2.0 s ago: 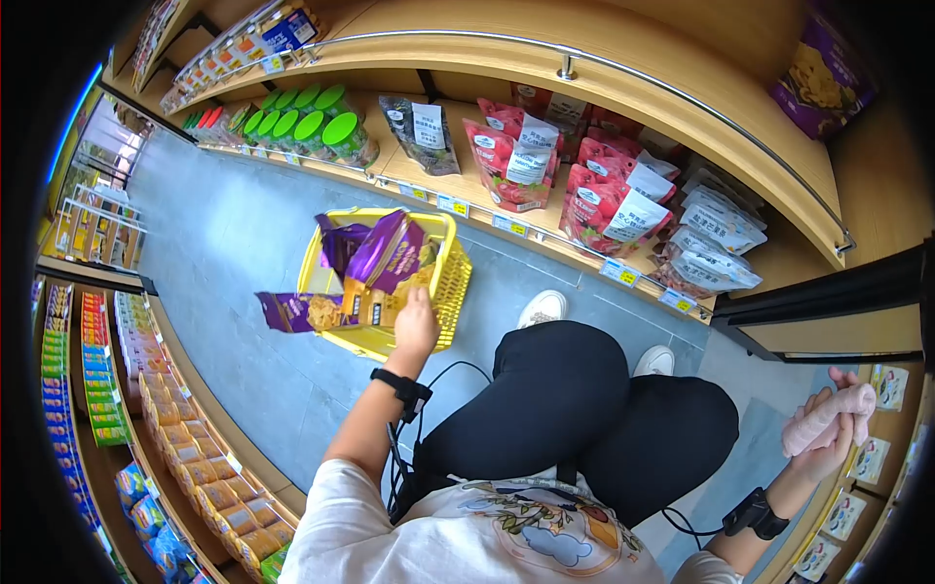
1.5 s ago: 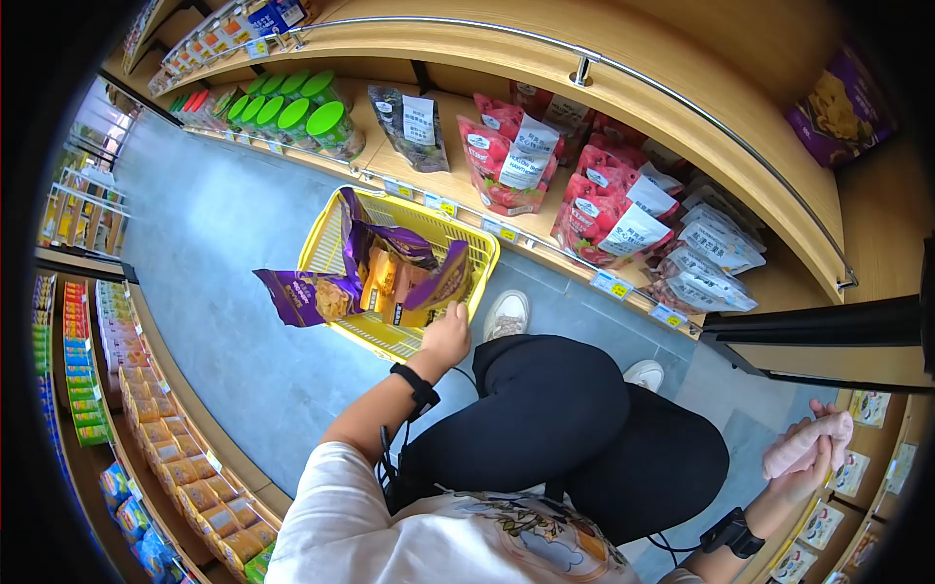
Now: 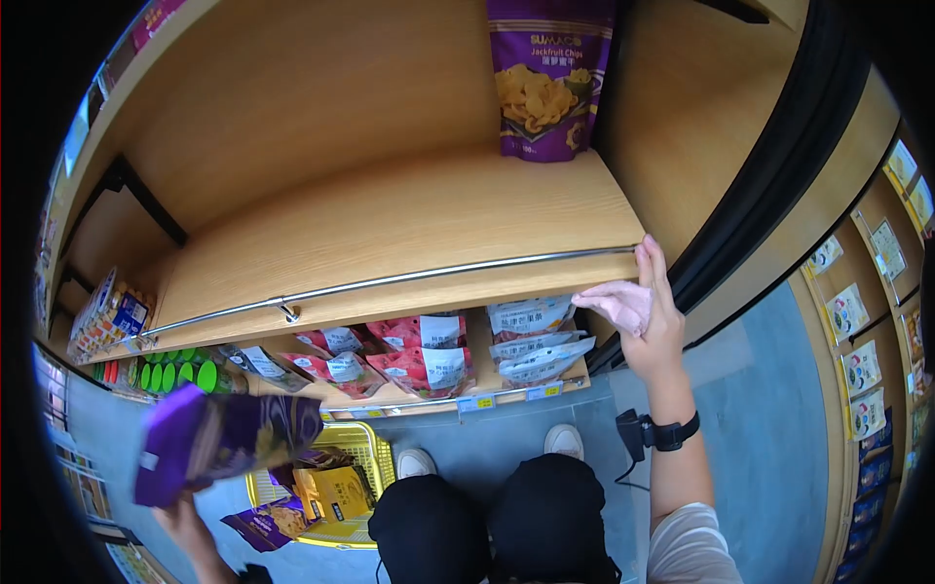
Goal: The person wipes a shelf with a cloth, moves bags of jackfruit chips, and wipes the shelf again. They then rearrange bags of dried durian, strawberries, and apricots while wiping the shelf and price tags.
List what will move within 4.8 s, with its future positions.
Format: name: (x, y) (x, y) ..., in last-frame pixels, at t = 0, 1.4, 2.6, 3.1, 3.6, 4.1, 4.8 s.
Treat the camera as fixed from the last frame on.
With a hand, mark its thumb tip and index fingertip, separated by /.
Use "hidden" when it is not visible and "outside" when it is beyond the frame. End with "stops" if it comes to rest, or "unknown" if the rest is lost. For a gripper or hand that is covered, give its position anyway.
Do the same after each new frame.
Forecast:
pink cleaning cloth: (617, 305) (619, 305) (603, 310) (603, 313) (601, 318) (607, 309) (612, 306)
purple jackfruit chips bag: (231, 438) (562, 97) stops
purple jackfruit chips bag: hidden hidden (302, 460) (302, 460) (281, 455) (131, 405) (378, 130)
left hand: (184, 483)/(179, 470) (534, 120)/(527, 117) (271, 481)/(264, 467) (275, 466)/(269, 447) (262, 458)/(258, 456) unknown
right hand: (617, 296)/(641, 249) (616, 298)/(649, 248) (604, 291)/(609, 263) (598, 294)/(593, 284) (598, 295)/(592, 283) (589, 306)/(640, 246) (610, 303)/(646, 246)

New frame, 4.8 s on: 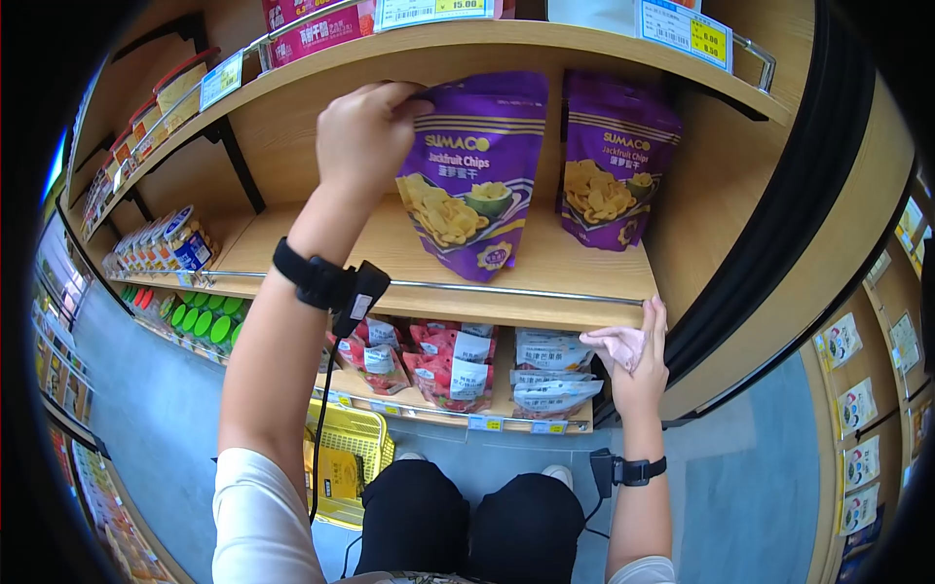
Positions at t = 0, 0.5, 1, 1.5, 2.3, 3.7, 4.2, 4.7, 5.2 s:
pink cleaning cloth: (615, 345) (616, 343) (615, 343) (613, 342) (546, 341) (457, 331) stops
purple jackfruit chips bag: (470, 175) (502, 165) (483, 163) (497, 152) (500, 144) stops
purple jackfruit chips bag: (232, 460) (232, 460) (232, 460) (232, 460) (232, 460) (256, 481) (218, 419) (275, 176) (479, 171)
left hand: (419, 102)/(415, 84) (477, 87)/(470, 73) (449, 137)/(435, 113) (453, 169)/(445, 165) (274, 319)/(268, 302) (293, 454)/(289, 456) (214, 444)/(217, 445) (238, 227)/(247, 223) (436, 164)/(442, 165)
right hand: (615, 343)/(650, 300) (611, 340)/(651, 301) (614, 337)/(651, 301) (608, 336)/(648, 298) (537, 336)/(547, 317) (447, 328)/(455, 308) (449, 330)/(449, 308) (455, 334)/(466, 310) (472, 343)/(466, 308)

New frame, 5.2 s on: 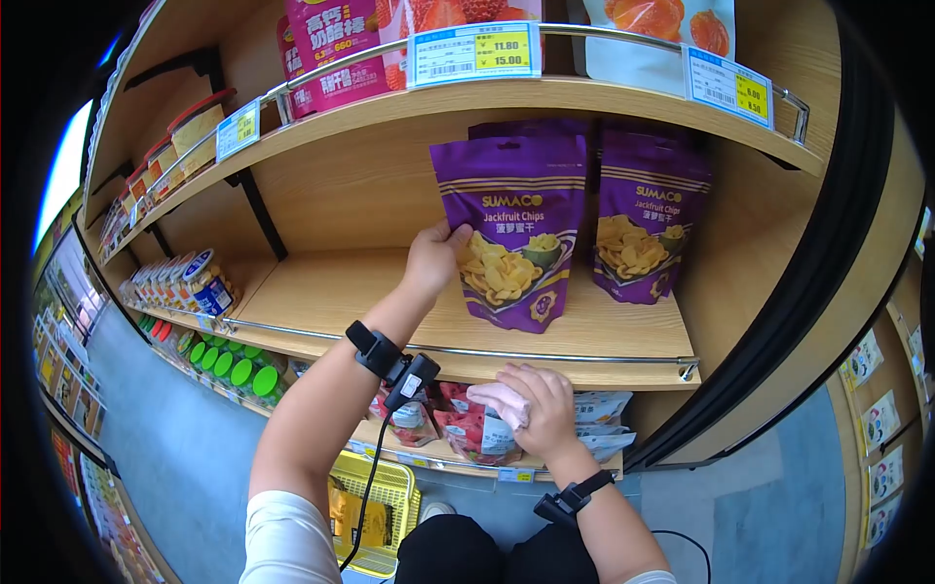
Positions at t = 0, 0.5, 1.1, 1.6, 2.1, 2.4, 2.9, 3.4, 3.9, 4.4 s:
purple jackfruit chips bag: (511, 231) (516, 223) (538, 222) stops
purple jackfruit chips bag: hidden hidden hidden (293, 506) (283, 505) (196, 465) (301, 243) (414, 203) (425, 198) (431, 193)
left hand: (468, 226)/(474, 225) (471, 218)/(474, 213) (267, 373)/(255, 352) (309, 536)/(299, 531) (280, 521)/(289, 531) (182, 493)/(184, 490) (246, 249)/(254, 238) (368, 176)/(370, 178) (380, 173)/(384, 175) (395, 204)/(390, 207)
right hand: (509, 409)/(504, 376) (503, 406)/(502, 378) (491, 400)/(496, 376) (483, 397)/(485, 378) (482, 399)/(490, 378) (483, 401)/(490, 376) (495, 402)/(500, 379) stops

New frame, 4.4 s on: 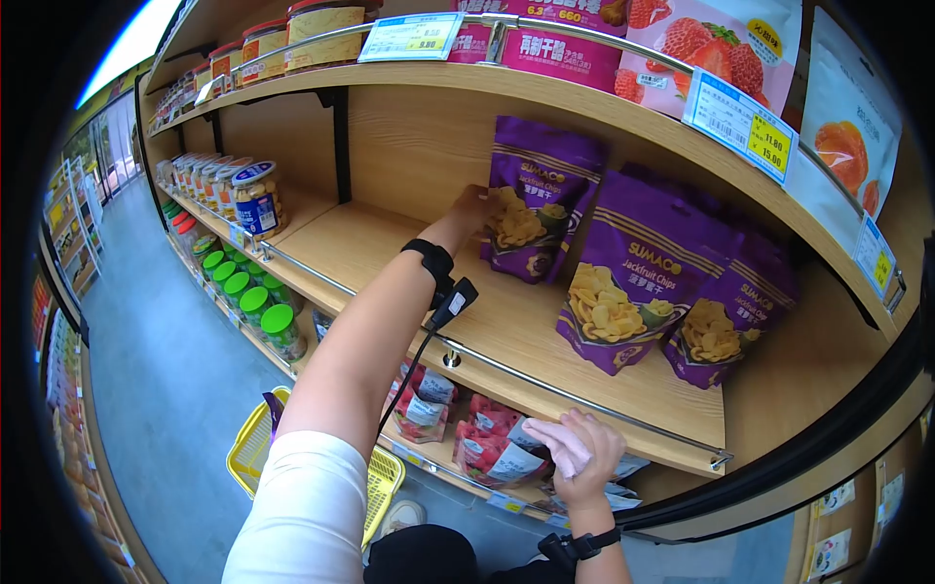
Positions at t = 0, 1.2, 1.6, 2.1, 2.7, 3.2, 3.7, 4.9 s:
purple jackfruit chips bag: (730, 312) (730, 312) (730, 312) (730, 312) (730, 312) (730, 312) (730, 312) (730, 332)
purple jackfruit chips bag: (538, 201) (551, 134) stops
purple jackfruit chips bag: (275, 409) (275, 409) (262, 424) (201, 272) (504, 222) (518, 231) (510, 234) (510, 234)
left hand: (505, 199)/(492, 198) (290, 468)/(278, 459) (265, 439)/(266, 441) (148, 307)/(158, 290) (466, 183)/(468, 188) (475, 200)/(471, 208) (512, 290)/(516, 267) (689, 327)/(686, 332)
right hand: (554, 442)/(569, 420) (547, 434)/(552, 418) (547, 433)/(551, 419) (554, 438)/(562, 419) (556, 438)/(565, 421) (556, 439)/(566, 422) (553, 442)/(569, 421) (545, 453)/(548, 434)

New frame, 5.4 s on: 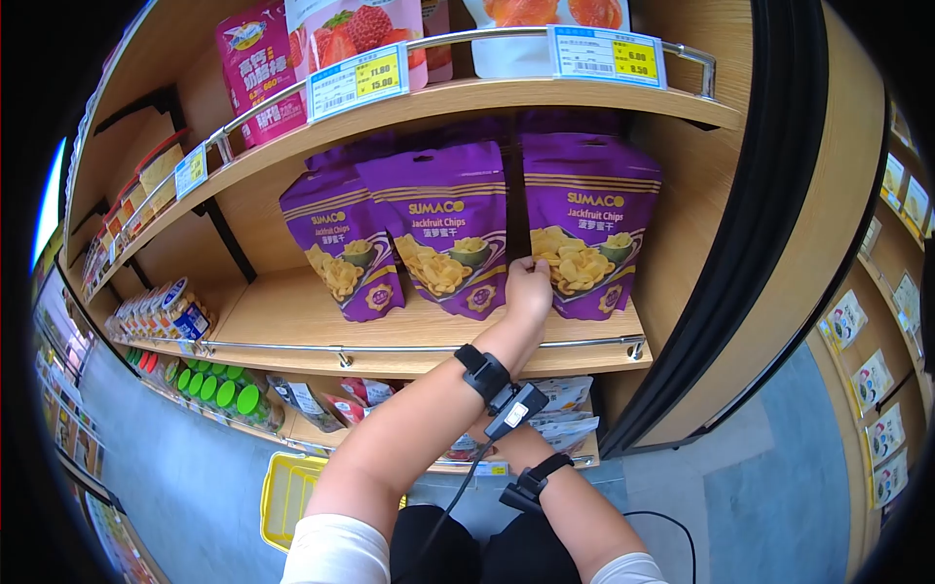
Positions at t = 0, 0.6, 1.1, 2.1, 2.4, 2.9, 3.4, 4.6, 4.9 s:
gold dried durian bag: (345, 523) (345, 523) (345, 523) (237, 456) (206, 312) (282, 278) (289, 275) stops
gold dried durian bag: hidden hidden hidden (284, 500) (284, 500) (284, 500) (284, 500) (319, 517) (190, 421)
left hand: (543, 259)/(539, 263) (243, 381)/(240, 368) (317, 525)/(307, 523) (182, 465)/(185, 453) (141, 303)/(142, 289) (236, 255)/(237, 252) (247, 279)/(248, 285) (297, 522)/(294, 524) (161, 451)/(163, 452)
right hand: (453, 403)/(451, 383) (449, 397)/(444, 369) (432, 388)/(433, 369) (429, 389)/(431, 370) (433, 391)/(433, 369) (430, 391)/(435, 370) (437, 390)/(432, 369) (438, 387)/(446, 370) (433, 387)/(440, 371)

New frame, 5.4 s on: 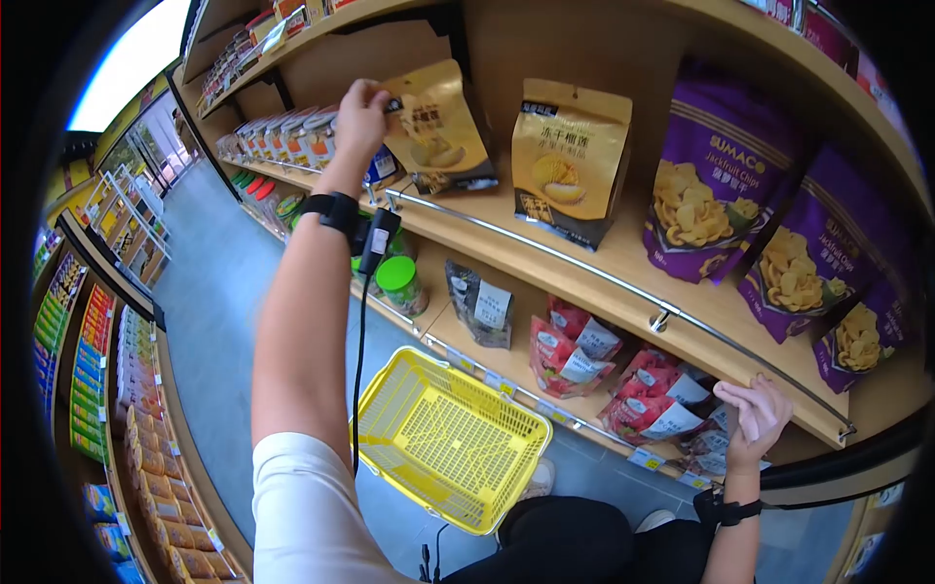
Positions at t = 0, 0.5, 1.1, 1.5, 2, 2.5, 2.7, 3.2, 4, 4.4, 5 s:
yellow plastic shopping basket: (450, 441) (450, 441) (450, 441) (450, 441) (450, 441) (450, 441) (450, 441) (450, 441) (428, 438) (459, 446) (480, 439)
pink cleaning cloth: (749, 407) (748, 409) (748, 409) (747, 408) (746, 410) (748, 409) (750, 409) (749, 411) (756, 418) (749, 492) (669, 494)
gold dried durian bag: (438, 128) (462, 130) (464, 129) (462, 134) (460, 136) (453, 137) (453, 137) (453, 137) (453, 137) (453, 137) hidden
left hand: (386, 95)/(383, 87) (505, 160)/(422, 111) (497, 168)/(419, 113) (497, 170)/(419, 114) (492, 172)/(415, 114) (604, 207)/(522, 128) (604, 209)/(523, 126) (528, 344)/(520, 325) (477, 483)/(483, 461) (538, 464)/(548, 435) (629, 460)/(627, 459)
right hand: (737, 401)/(755, 385) (741, 404)/(755, 385) (743, 408)/(756, 386) (745, 408)/(754, 387) (745, 407)/(759, 387) (747, 403)/(760, 387) (748, 401)/(761, 387) (752, 410)/(759, 386) (759, 418)/(762, 394) (748, 489)/(740, 485) (660, 473)/(653, 470)

